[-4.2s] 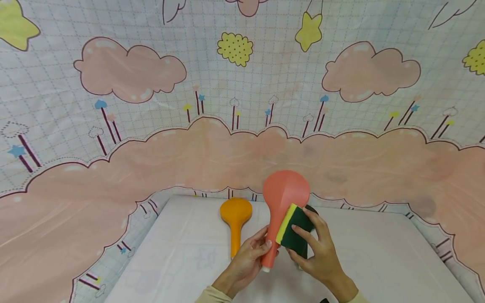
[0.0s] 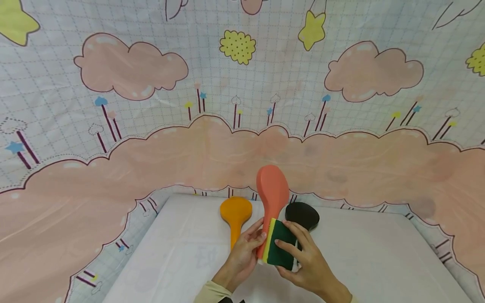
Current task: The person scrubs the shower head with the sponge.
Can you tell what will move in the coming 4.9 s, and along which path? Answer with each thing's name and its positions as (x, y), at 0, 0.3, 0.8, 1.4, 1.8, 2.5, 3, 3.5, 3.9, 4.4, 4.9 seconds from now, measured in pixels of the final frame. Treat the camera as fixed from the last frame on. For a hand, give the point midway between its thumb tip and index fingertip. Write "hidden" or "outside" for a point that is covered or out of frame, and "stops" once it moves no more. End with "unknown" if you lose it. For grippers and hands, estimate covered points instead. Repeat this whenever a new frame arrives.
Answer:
coral pink shower head: (272, 206) (273, 206) (275, 206) (277, 207) (278, 209) (280, 209) (280, 209) (278, 207) (278, 208) (281, 211) (281, 214)
green and yellow sponge: (280, 243) (280, 245) (287, 237) (287, 241) (284, 248) (288, 245) (292, 238) (286, 244) (287, 243) (294, 236) (300, 229)
left hand: (262, 223) (261, 223) (264, 228) (266, 231) (267, 229) (267, 230) (268, 232) (266, 227) (267, 229) (269, 233) (269, 235)
right hand: (268, 255) (268, 256) (274, 247) (273, 252) (272, 261) (274, 256) (279, 248) (274, 255) (274, 254) (282, 245) (290, 238)

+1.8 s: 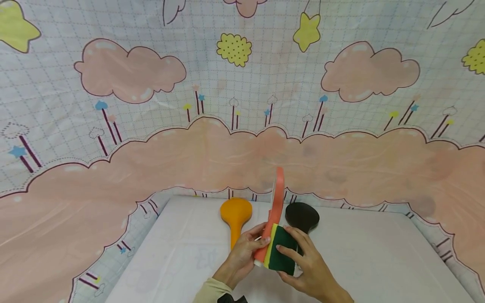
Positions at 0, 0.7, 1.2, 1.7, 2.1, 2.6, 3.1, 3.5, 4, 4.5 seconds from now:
coral pink shower head: (277, 209) (279, 210) (279, 210) (276, 207) (277, 208) (280, 211) (280, 214) (279, 217) (279, 222) (278, 223)
green and yellow sponge: (282, 248) (286, 245) (290, 237) (284, 244) (285, 243) (292, 236) (298, 228) (304, 222) (311, 217) (313, 215)
left hand: (266, 229) (266, 230) (267, 232) (265, 227) (265, 229) (267, 233) (267, 235) (265, 238) (263, 243) (262, 244)
right hand: (270, 260) (273, 256) (277, 247) (272, 255) (273, 253) (280, 244) (288, 237) (294, 231) (303, 224) (303, 223)

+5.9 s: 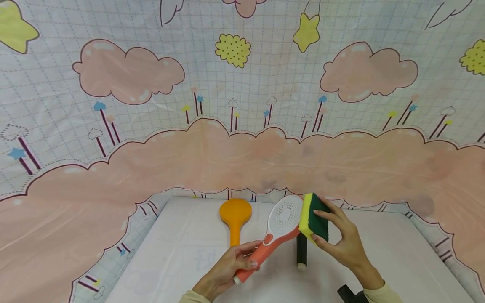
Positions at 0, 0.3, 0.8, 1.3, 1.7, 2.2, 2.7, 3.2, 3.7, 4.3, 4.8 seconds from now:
coral pink shower head: (275, 231) (276, 228) (276, 231) (277, 240) (277, 236) (275, 228) (272, 227) (275, 222) (276, 222) stops
green and yellow sponge: (314, 217) (312, 220) (317, 222) (323, 222) (322, 219) (316, 219) (310, 222) (306, 225) stops
left hand: (257, 251) (258, 248) (257, 250) (255, 257) (257, 253) (258, 250) (257, 250) (259, 244) (259, 245) (260, 244) (263, 244)
right hand: (308, 224) (306, 227) (309, 229) (318, 223) (317, 222) (306, 225) (300, 229) (294, 232) stops

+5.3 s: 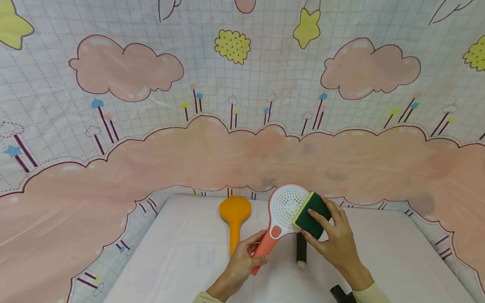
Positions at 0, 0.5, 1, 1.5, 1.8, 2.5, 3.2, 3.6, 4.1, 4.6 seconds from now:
green and yellow sponge: (312, 215) (309, 217) (304, 222) (311, 216) (311, 216) (302, 222) (310, 214) (305, 216) stops
right hand: (302, 222) (298, 224) (292, 230) (299, 223) (300, 221) (291, 229) (299, 220) (294, 222) stops

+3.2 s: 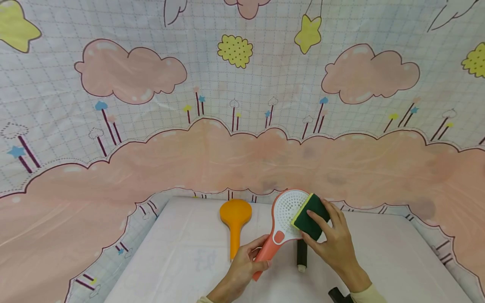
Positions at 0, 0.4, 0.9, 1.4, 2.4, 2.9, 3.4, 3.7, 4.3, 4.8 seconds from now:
green and yellow sponge: (311, 217) (306, 219) (304, 218) (302, 220) (307, 217) (298, 220) (301, 217) (303, 213) (293, 215) (299, 210)
right hand: (300, 223) (295, 225) (294, 226) (292, 227) (295, 224) (287, 228) (290, 223) (291, 219) (282, 222) (288, 215)

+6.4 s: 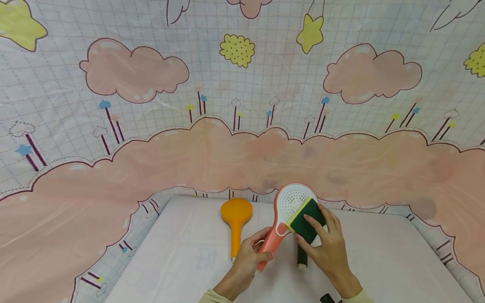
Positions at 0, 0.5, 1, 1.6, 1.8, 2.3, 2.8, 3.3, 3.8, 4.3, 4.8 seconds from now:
coral pink shower head: (285, 221) (282, 215) (281, 213) (280, 215) (280, 214) (282, 212) (282, 212) (281, 212) (279, 211) (278, 210) (281, 211)
green and yellow sponge: (307, 221) (298, 226) (297, 224) (294, 227) (291, 230) (287, 241) (280, 250) (284, 242) (284, 242) (279, 252) (286, 245)
left hand: (269, 239) (267, 237) (264, 228) stops
right hand: (296, 226) (287, 231) (286, 231) (282, 235) (279, 239) (274, 251) (269, 262) (270, 253) (269, 253) (267, 264) (271, 256)

